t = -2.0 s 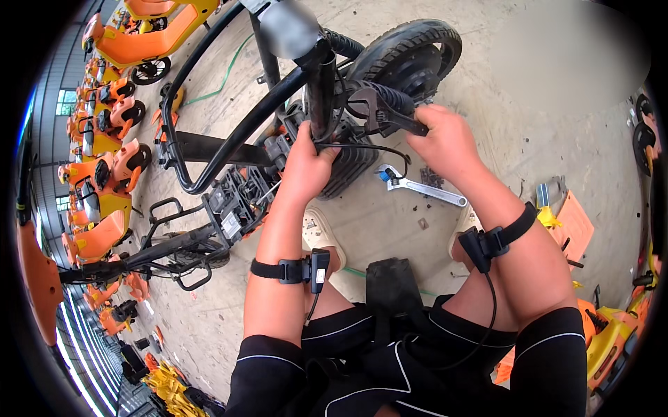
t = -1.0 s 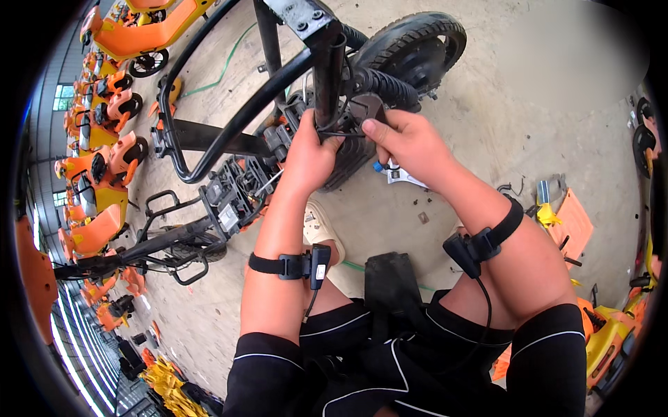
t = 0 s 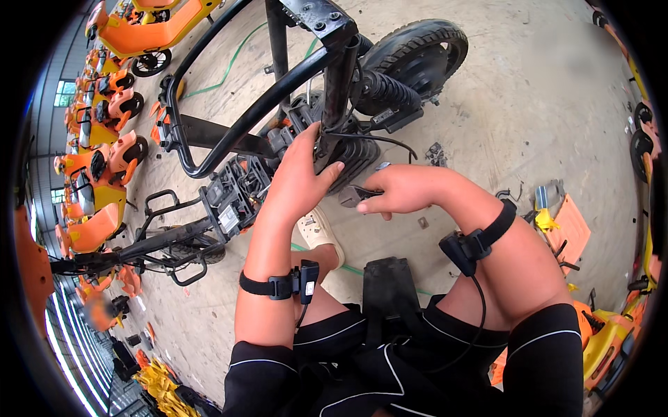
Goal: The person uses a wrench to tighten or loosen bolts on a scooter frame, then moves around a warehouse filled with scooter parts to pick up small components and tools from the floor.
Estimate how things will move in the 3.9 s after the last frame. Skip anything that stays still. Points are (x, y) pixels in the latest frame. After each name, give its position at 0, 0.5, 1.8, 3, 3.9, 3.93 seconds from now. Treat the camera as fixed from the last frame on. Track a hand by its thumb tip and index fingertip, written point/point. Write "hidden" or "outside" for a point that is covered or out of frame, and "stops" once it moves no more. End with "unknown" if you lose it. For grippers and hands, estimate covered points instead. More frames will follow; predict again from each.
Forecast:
small black adjustable wrench: (367, 194) (392, 193) (408, 214) (403, 223) stops
large silver adjustable wrench: (420, 184) (420, 184) (420, 184) (422, 188) (398, 202) (397, 204)
left hand: (338, 165)/(313, 124) (334, 161)/(314, 123) (344, 133)/(334, 117) (347, 132)/(339, 116) (366, 129)/(340, 95) (367, 134)/(340, 96)
right hand: (367, 205)/(381, 207) (399, 202)/(401, 201) (405, 203)/(411, 196) (419, 189)/(420, 188) (402, 208)/(400, 200) (404, 210)/(402, 202)

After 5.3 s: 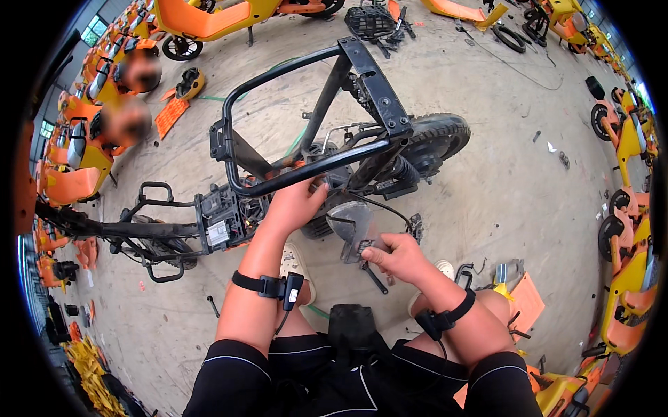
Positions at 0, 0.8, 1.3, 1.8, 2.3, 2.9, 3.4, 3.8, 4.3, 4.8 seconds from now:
large silver adjustable wrench: (363, 243) (370, 237) (373, 235) (372, 235) (375, 240) (350, 265) (350, 271) (362, 268) (385, 248) (380, 252)
left hand: (324, 187)/(321, 176) (352, 203)/(353, 195) (357, 203)/(357, 194) (357, 201)/(357, 189) (335, 195)/(356, 188) (338, 228)/(345, 205) (341, 229)/(346, 208) (356, 217)/(370, 209) (381, 214)/(378, 197) (379, 209)/(372, 192)
right hand: (360, 252)/(383, 263) (368, 241)/(383, 258) (368, 242)/(387, 254) (371, 239)/(387, 254) (372, 240)/(388, 257) (333, 260)/(338, 272) (333, 260)/(332, 268) (356, 244)/(347, 257) (392, 219)/(374, 231) (386, 216)/(371, 232)

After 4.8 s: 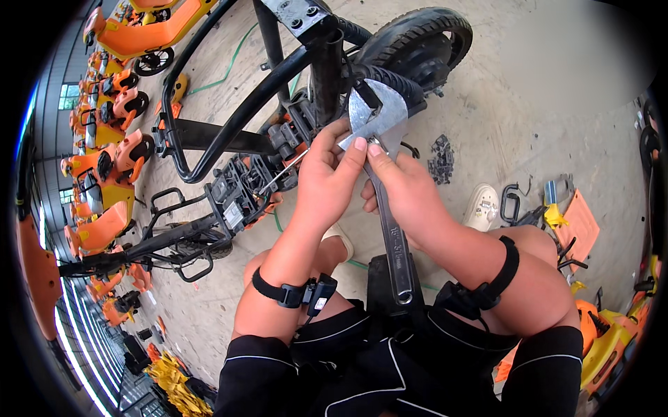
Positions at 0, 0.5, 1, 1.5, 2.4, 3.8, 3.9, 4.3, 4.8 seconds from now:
large silver adjustable wrench: (383, 196) (386, 200) (373, 206) (377, 210) (373, 212) (387, 224) (389, 223) (387, 222) (386, 213)
left hand: (362, 141)/(354, 122) (358, 143)/(346, 121) (351, 145)/(343, 124) (353, 148)/(343, 125) (347, 146)/(343, 122) (356, 189)/(369, 197) (358, 213)/(359, 220) (413, 270)/(422, 281) (408, 240)/(415, 268)
right hand: (376, 148)/(367, 173) (376, 134)/(362, 169) (369, 136)/(352, 170) (369, 133)/(351, 169) (364, 141)/(351, 170) (366, 130)/(360, 168) (367, 129)/(362, 167) (363, 133)/(360, 167) (356, 150)/(357, 168)

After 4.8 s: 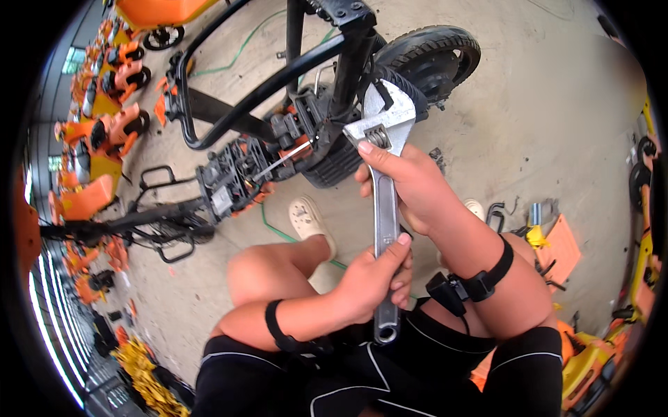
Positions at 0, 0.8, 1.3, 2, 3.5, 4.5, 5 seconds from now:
large silver adjustable wrench: (386, 206) (381, 202) (373, 194) (369, 188) (367, 196) (369, 181) (361, 172)
left hand: (404, 235)/(407, 264) (399, 198)/(405, 220) (401, 195)/(398, 211) (392, 199)/(388, 214) (389, 205)/(384, 228) (393, 196)/(387, 209) (382, 184)/(380, 189)
right hand: (366, 142)/(363, 160) (360, 153)/(365, 175) (355, 162)/(366, 184) (353, 168)/(360, 182) (349, 168)/(357, 175) (354, 165)/(362, 176) (347, 158)/(354, 173)

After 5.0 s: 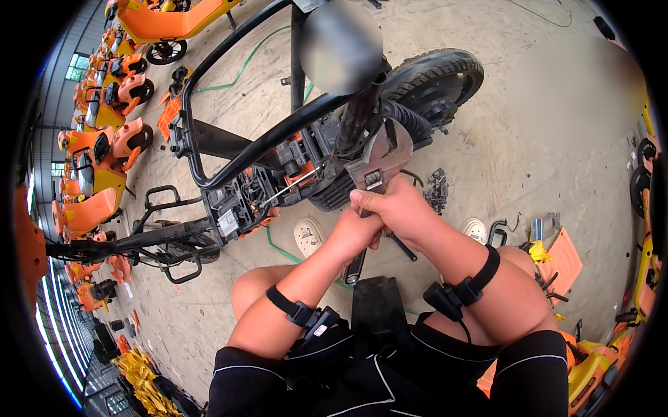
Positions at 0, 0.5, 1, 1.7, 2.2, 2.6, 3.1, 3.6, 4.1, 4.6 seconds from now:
large silver adjustable wrench: (367, 203) (368, 189) (367, 182) (369, 183) (369, 178) (368, 183) (373, 201) (405, 199) (430, 182) (428, 171)
left hand: (387, 214)/(385, 218) (377, 201)/(378, 206) (375, 192)/(377, 198) (380, 185)/(380, 200) (380, 178)/(379, 193) (382, 182)/(381, 188) (383, 211)/(384, 214) (417, 225)/(416, 213) (408, 232)/(412, 217) (399, 225)/(402, 210)
right hand: (354, 194)/(361, 206) (354, 190)/(362, 176) (354, 188)/(365, 166) (379, 225)/(395, 207) (385, 231)/(397, 216) (376, 211)/(382, 194) (357, 219)/(357, 208) (387, 199)/(389, 195) (413, 183)/(420, 176) (423, 177)/(429, 165)

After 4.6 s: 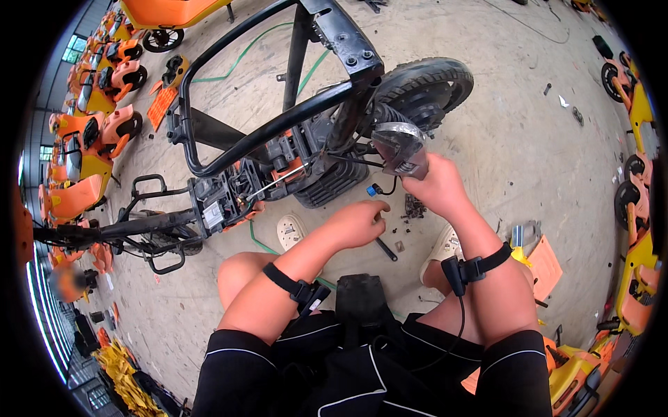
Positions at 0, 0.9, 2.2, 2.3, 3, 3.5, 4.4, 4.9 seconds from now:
large silver adjustable wrench: (412, 172) (406, 162) (412, 138) (410, 136) (394, 145) (411, 161) (412, 204) (359, 222)
left hand: (382, 223)/(386, 209) (374, 226)/(375, 214) (396, 290)/(413, 257) (390, 304)/(410, 268) (372, 318)/(383, 314) (352, 211)/(342, 206) (334, 158)/(328, 147) (362, 242)/(347, 207)
right hand: (407, 178)/(414, 167) (395, 171)/(398, 154) (392, 152)/(401, 119) (390, 151)/(400, 119) (394, 159)/(409, 121) (412, 173)/(427, 150) (392, 179)/(397, 197) (343, 212)/(344, 208)

